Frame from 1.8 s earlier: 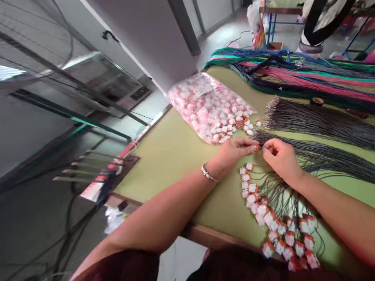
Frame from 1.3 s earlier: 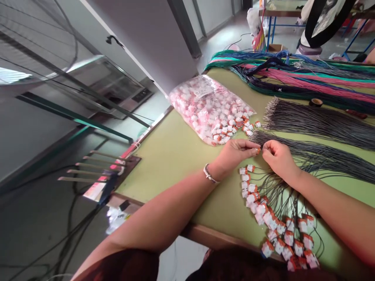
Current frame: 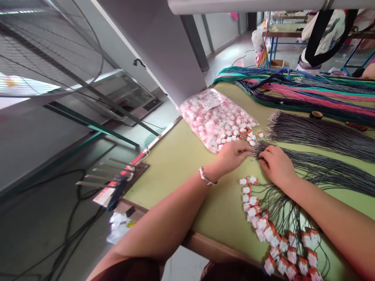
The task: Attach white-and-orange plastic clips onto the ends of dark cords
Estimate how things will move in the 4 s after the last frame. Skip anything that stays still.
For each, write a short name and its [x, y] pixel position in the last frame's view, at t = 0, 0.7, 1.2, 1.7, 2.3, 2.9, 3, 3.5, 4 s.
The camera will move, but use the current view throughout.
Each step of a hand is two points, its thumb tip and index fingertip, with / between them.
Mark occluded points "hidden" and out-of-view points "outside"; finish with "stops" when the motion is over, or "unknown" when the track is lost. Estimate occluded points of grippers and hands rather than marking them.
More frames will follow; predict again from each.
white-and-orange plastic clip: hidden hidden [251, 153] [251, 151] [255, 156] [260, 156] [259, 157] [256, 156] [259, 159]
left hand: [254, 152]/[259, 154] [246, 141]/[253, 135] [255, 148]/[254, 149] [252, 147]/[253, 149] [256, 151]/[257, 152] [260, 157]/[261, 160] [261, 158]/[261, 159] [260, 154]/[255, 154] [262, 159]/[260, 158]
right hand: [261, 159]/[259, 158] [267, 150]/[266, 152] [264, 153]/[262, 153] [264, 154]/[263, 158] [262, 152]/[261, 160] [261, 154]/[267, 162] [261, 154]/[266, 162] [266, 159]/[263, 157] [264, 158]/[264, 161]

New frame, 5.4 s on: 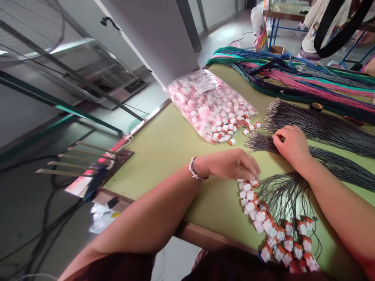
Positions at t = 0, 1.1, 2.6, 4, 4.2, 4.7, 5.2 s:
white-and-orange plastic clip: hidden [248, 149] [256, 148] [259, 148] [260, 149] [259, 150] [245, 163]
dark cord: hidden [253, 152] [261, 148] [263, 148] [264, 149] [262, 150] [255, 164]
left hand: [254, 183]/[255, 185] [253, 158]/[254, 150] [256, 146]/[256, 145] [261, 150]/[259, 150] [263, 152]/[260, 150] [262, 152]/[258, 149] [256, 144]/[253, 150]
right hand: [275, 136]/[275, 139] [253, 158]/[251, 161] [264, 150]/[262, 153] [264, 151]/[265, 152] [264, 151]/[265, 153] [264, 153]/[264, 154] [274, 136]/[271, 136]

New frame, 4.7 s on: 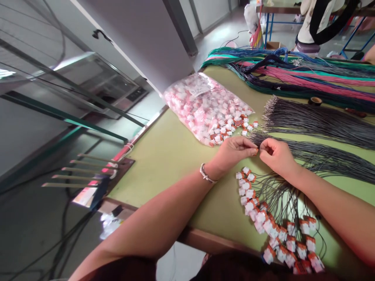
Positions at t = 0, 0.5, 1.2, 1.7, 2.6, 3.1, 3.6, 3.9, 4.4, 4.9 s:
white-and-orange plastic clip: [256, 151] [242, 165] stops
white-and-orange plastic clip: hidden hidden [243, 135] [240, 133] [248, 142] [251, 145] [249, 143] [251, 144] [253, 147] [259, 180]
dark cord: [260, 150] [254, 164] [254, 164] [254, 164] [254, 164] hidden hidden hidden hidden hidden
dark cord: hidden hidden hidden [261, 130] [256, 144] [257, 145] [259, 142] [259, 145] [258, 147] [268, 176]
left hand: [260, 152]/[256, 149] [253, 145]/[251, 151] [245, 138]/[246, 135] [243, 137]/[242, 130] [249, 142]/[250, 137] [255, 148]/[253, 143] [252, 142]/[251, 139] [254, 144]/[253, 141] [256, 144]/[255, 143] [256, 183]/[266, 182]
right hand: [262, 152]/[262, 154] [273, 135]/[270, 135] [265, 139]/[264, 141] [261, 133]/[263, 137] [259, 147]/[256, 150] [257, 147]/[259, 152] [261, 144]/[260, 146] [262, 145]/[260, 148] stops

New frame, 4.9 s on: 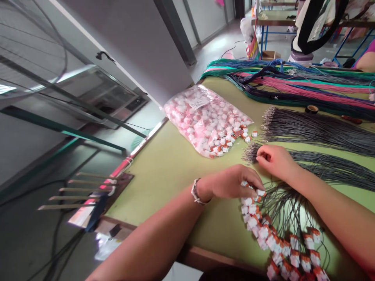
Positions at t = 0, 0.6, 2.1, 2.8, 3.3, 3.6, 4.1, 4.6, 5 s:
white-and-orange plastic clip: [261, 192] [255, 184] [255, 184] [255, 184] [255, 184] [255, 184] hidden hidden hidden
white-and-orange plastic clip: hidden hidden [251, 154] [253, 154] [255, 156] [255, 169] [282, 218] hidden hidden
dark cord: hidden hidden [257, 154] [260, 152] [259, 155] [264, 172] [291, 212] hidden hidden
left hand: [259, 196]/[267, 194] [251, 139]/[250, 139] [254, 157]/[251, 152] [256, 154]/[253, 151] [258, 157]/[255, 154] [260, 173]/[260, 170] [285, 210]/[292, 216] [251, 137]/[257, 135] [240, 147]/[241, 147]
right hand: [259, 157]/[258, 157] [260, 150]/[259, 153] [260, 154]/[258, 159] [261, 156]/[260, 156] [258, 158]/[258, 160] [267, 145]/[265, 151] [259, 155]/[260, 158] [261, 154]/[260, 157] [254, 157]/[250, 158]

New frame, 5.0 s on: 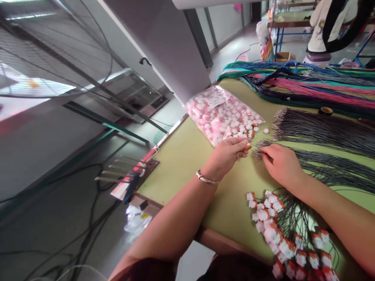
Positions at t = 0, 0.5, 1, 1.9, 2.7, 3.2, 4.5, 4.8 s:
white-and-orange plastic clip: [248, 146] [254, 154] [255, 153] [260, 158] [261, 160] [255, 173] stops
white-and-orange plastic clip: [266, 130] [266, 130] [266, 130] [266, 130] [266, 130] [266, 130] [253, 150] [254, 151]
dark cord: [261, 151] [261, 154] [263, 153] [263, 158] [265, 158] [263, 174] stops
left hand: [251, 143]/[252, 143] [255, 149]/[257, 151] [256, 148]/[259, 150] [264, 154]/[260, 158] [265, 156]/[262, 159] [262, 147]/[262, 153] [255, 146]/[256, 149] [258, 146]/[257, 153]
right hand: [263, 153]/[259, 154] [265, 155]/[262, 158] [267, 153]/[265, 157] [264, 159]/[265, 163] [265, 160]/[265, 162] [268, 152]/[269, 154] [267, 152]/[264, 156] [267, 154]/[265, 157]

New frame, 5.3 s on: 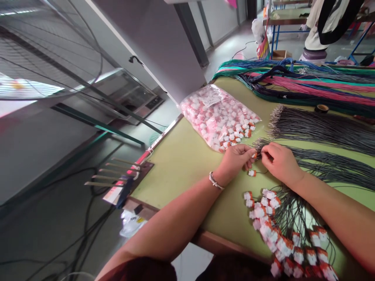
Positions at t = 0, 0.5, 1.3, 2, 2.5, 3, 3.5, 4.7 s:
white-and-orange plastic clip: [254, 155] [253, 153] [257, 156] [265, 193] hidden hidden hidden hidden
white-and-orange plastic clip: hidden hidden hidden hidden hidden hidden [250, 152] [256, 156]
dark cord: [261, 153] [261, 154] [263, 155] [274, 186] hidden hidden hidden hidden
left hand: [259, 149]/[253, 157] [256, 145]/[253, 155] [261, 148]/[254, 157] [271, 196]/[269, 194] [242, 154]/[241, 157] [242, 135]/[237, 135] [251, 147]/[252, 150] [260, 153]/[255, 158]
right hand: [265, 153]/[262, 157] [265, 154]/[263, 157] [264, 156]/[264, 159] [281, 139]/[277, 141] [258, 166]/[260, 165] [259, 161]/[258, 163] [262, 156]/[262, 159] [262, 158]/[261, 160]

